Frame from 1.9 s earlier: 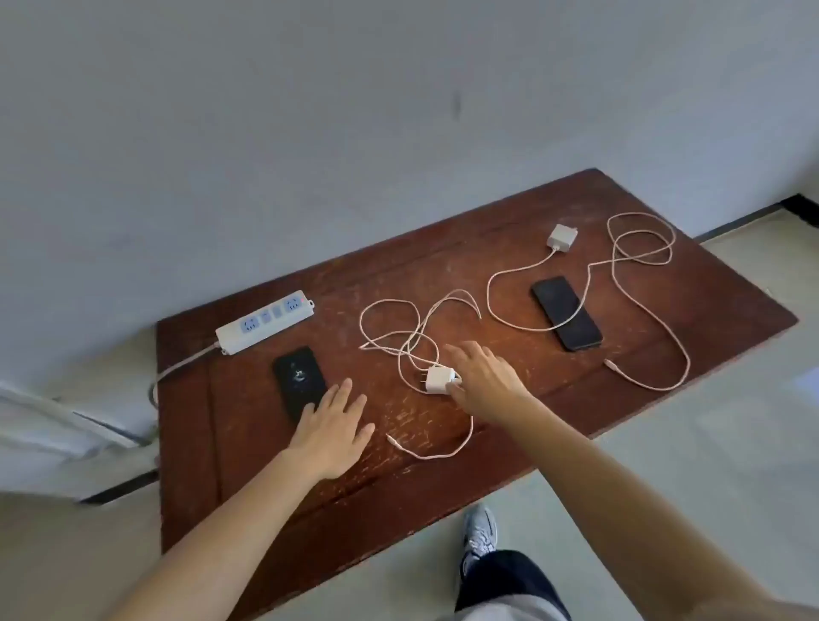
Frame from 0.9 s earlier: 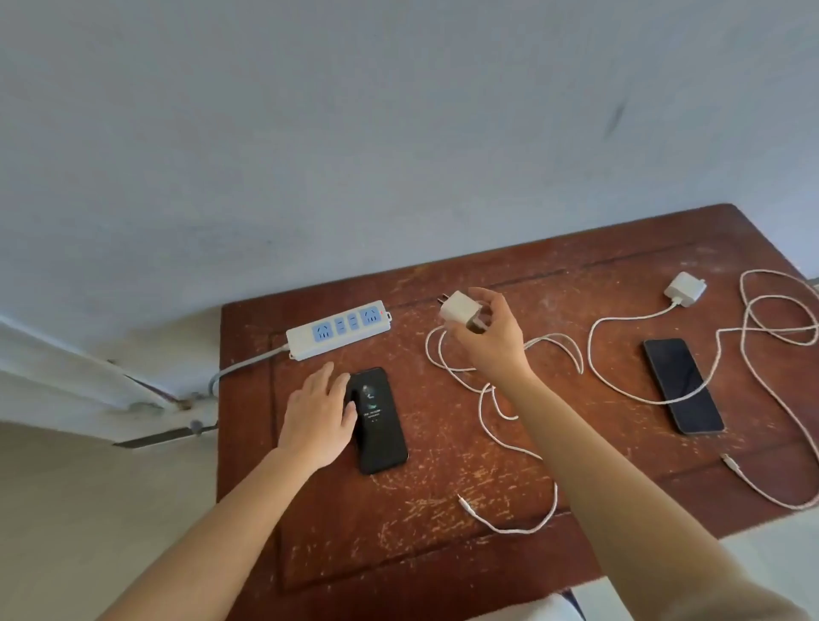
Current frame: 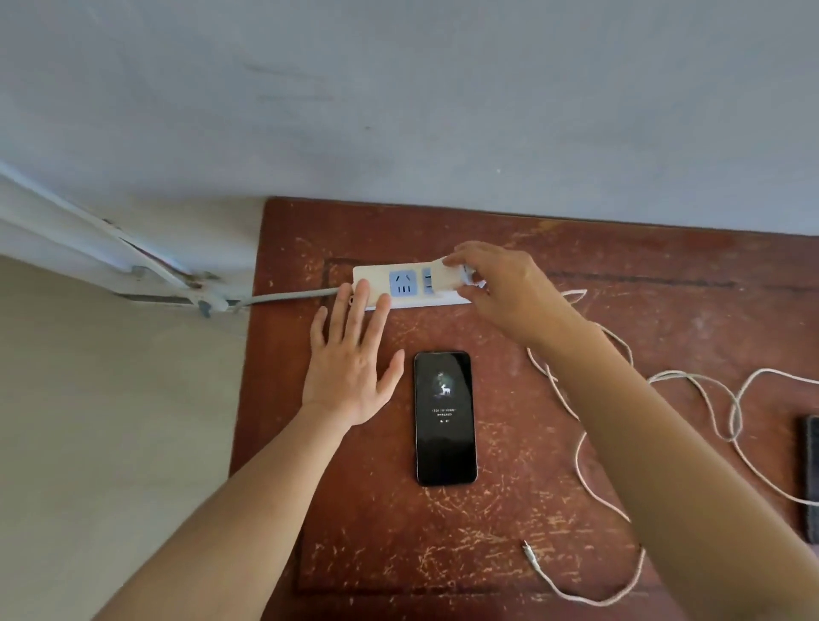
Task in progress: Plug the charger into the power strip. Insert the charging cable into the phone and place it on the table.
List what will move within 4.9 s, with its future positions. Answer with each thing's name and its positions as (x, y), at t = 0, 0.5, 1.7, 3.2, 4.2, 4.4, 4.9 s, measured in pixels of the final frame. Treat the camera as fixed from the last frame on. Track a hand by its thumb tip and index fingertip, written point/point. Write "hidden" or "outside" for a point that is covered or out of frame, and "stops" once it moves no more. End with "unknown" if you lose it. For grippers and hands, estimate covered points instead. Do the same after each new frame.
white charging cable: (601, 397) (600, 418) (630, 426) (671, 458) (665, 454) (663, 451) (644, 433)
black smartphone: (444, 417) (444, 417) (444, 417) (520, 471) (498, 447) (504, 453) (525, 459)
left hand: (398, 351)/(380, 295) (402, 347)/(384, 295) (411, 371)/(373, 327) (453, 454)/(529, 397) (430, 425)/(551, 392) (441, 427)/(562, 398) (485, 423)/(578, 395)
right hand: (468, 288)/(449, 263) (434, 286)/(421, 257) (508, 512)/(543, 473) (648, 544)/(592, 539) outside outside outside

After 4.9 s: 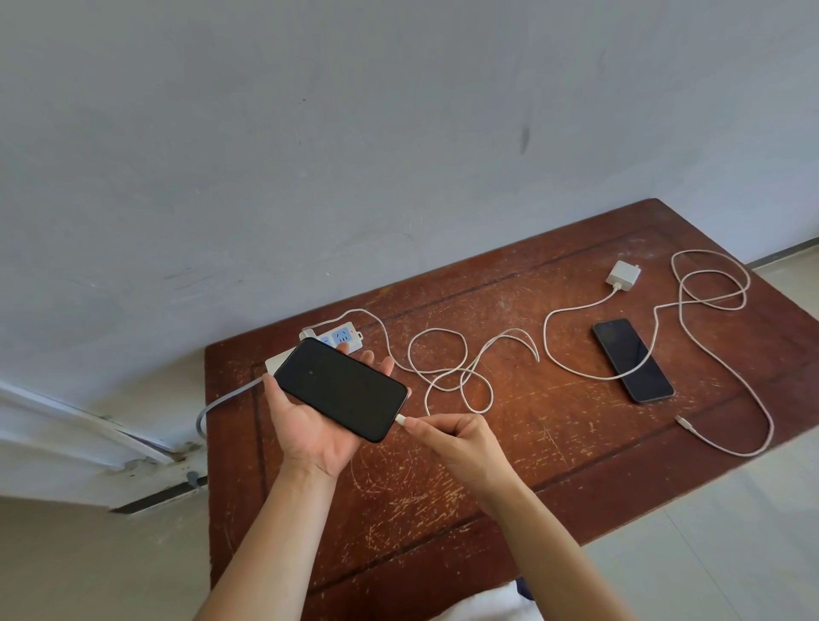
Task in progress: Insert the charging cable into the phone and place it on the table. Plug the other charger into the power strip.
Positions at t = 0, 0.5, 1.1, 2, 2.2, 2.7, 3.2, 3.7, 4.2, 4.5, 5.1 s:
black smartphone: (342, 389) (349, 385) (351, 394) (356, 396) (358, 400) (353, 425) (335, 445) stops
left hand: (284, 361)/(352, 344) (293, 349)/(363, 340) (293, 355)/(363, 349) (296, 354)/(363, 351) (300, 362)/(354, 360) (332, 441)/(339, 423) (312, 467)/(317, 444) (315, 470)/(314, 446) (386, 447)/(370, 419) (549, 442)/(521, 404) (631, 358)/(606, 324)
right hand: (407, 418)/(402, 430) (418, 414)/(406, 428) (390, 456)/(406, 413) (419, 434)/(411, 419) (419, 437)/(412, 418) (389, 466)/(384, 452) (368, 480)/(364, 468) (365, 479)/(365, 463) (490, 459)/(503, 429) (653, 469)/(665, 437) (712, 348)/(720, 325)

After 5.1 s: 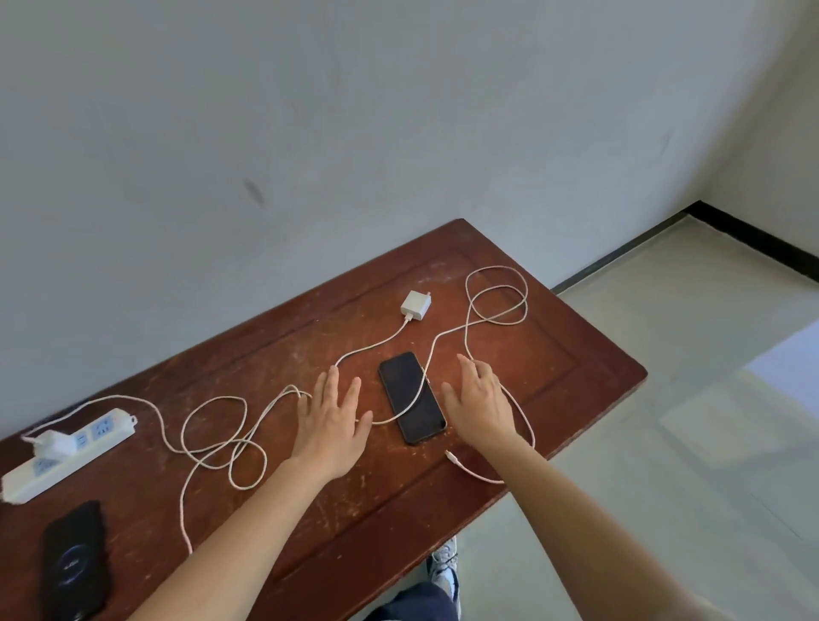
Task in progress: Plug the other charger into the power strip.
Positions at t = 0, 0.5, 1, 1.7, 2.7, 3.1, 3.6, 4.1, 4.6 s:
square white charger plug: (416, 305) (416, 305) (395, 290) (179, 399) (104, 427) (95, 427) (87, 427) stops
white charging cable: (468, 324) (468, 324) (465, 313) (432, 344) (346, 347) (337, 346) (335, 350) (357, 345) (382, 340)
left hand: (369, 407)/(354, 372) (362, 368)/(350, 349) (347, 376)/(335, 356) (121, 513)/(85, 486) (111, 470)/(76, 448) (70, 473)/(51, 465) (20, 428)/(56, 437) (24, 432)/(58, 432) (30, 434)/(59, 429)
right hand: (445, 381)/(462, 354) (389, 304)/(412, 279) (384, 300)/(409, 264) (167, 430)/(178, 374) (119, 426)/(103, 408) (96, 434)/(79, 410) (74, 443)/(67, 415) (79, 444)/(73, 424) (80, 439)/(69, 416)

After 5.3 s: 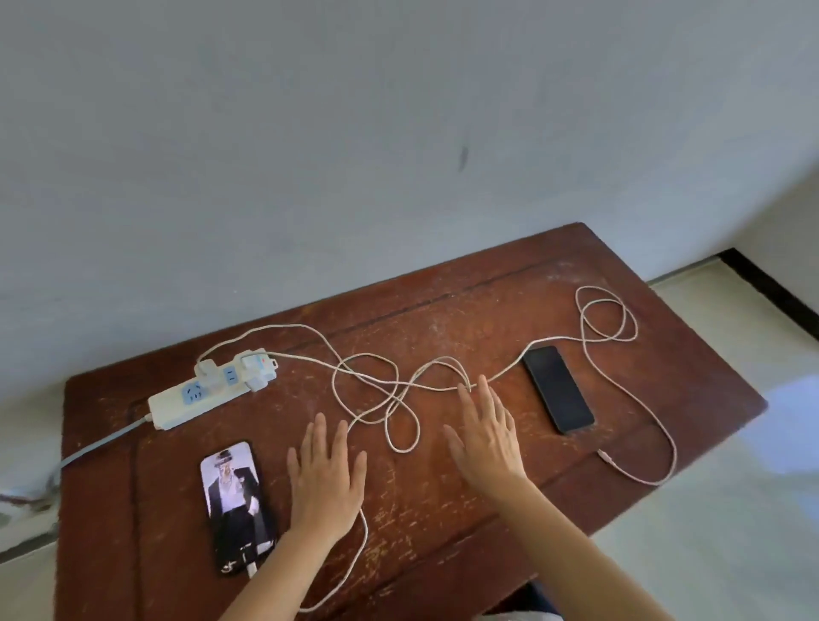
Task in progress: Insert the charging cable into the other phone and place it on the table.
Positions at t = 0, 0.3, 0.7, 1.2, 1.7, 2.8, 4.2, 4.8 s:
white charging cable: (585, 339) (585, 339) (585, 339) (585, 341) (604, 340) (662, 338) (707, 339) (703, 339)
black smartphone in a case: (558, 389) (558, 389) (558, 389) (551, 382) (567, 384) (553, 311) (570, 302) (574, 305)
left hand: (363, 448)/(343, 421) (467, 426)/(451, 391) (515, 451)/(493, 420) (516, 455)/(494, 418) (554, 394)/(512, 405) (538, 275)/(590, 272) (557, 261)/(625, 259) (573, 250)/(613, 270)
right hand: (448, 423)/(464, 383) (567, 457)/(589, 422) (624, 451)/(613, 426) (564, 404)/(591, 382) (593, 400)/(591, 424) (717, 361)/(700, 351) (719, 354)/(704, 362) (702, 367)/(682, 385)

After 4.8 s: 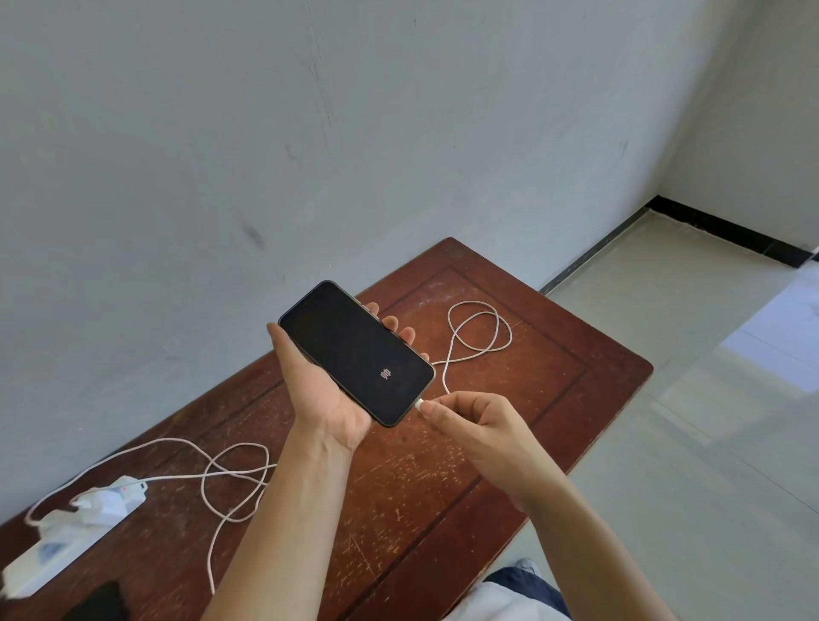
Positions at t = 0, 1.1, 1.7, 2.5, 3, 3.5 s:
black smartphone in a case: (357, 353) (373, 360) (373, 361) (377, 362) (390, 393) (425, 443)
left hand: (281, 321)/(367, 314) (308, 315)/(397, 321) (307, 315)/(397, 325) (314, 325)/(379, 323) (347, 379)/(386, 370) (402, 431)/(417, 426)
right hand: (423, 400)/(418, 421) (449, 382)/(428, 384) (443, 386)/(425, 390) (447, 387)/(428, 389) (472, 459)/(466, 479) (523, 455)/(512, 445)

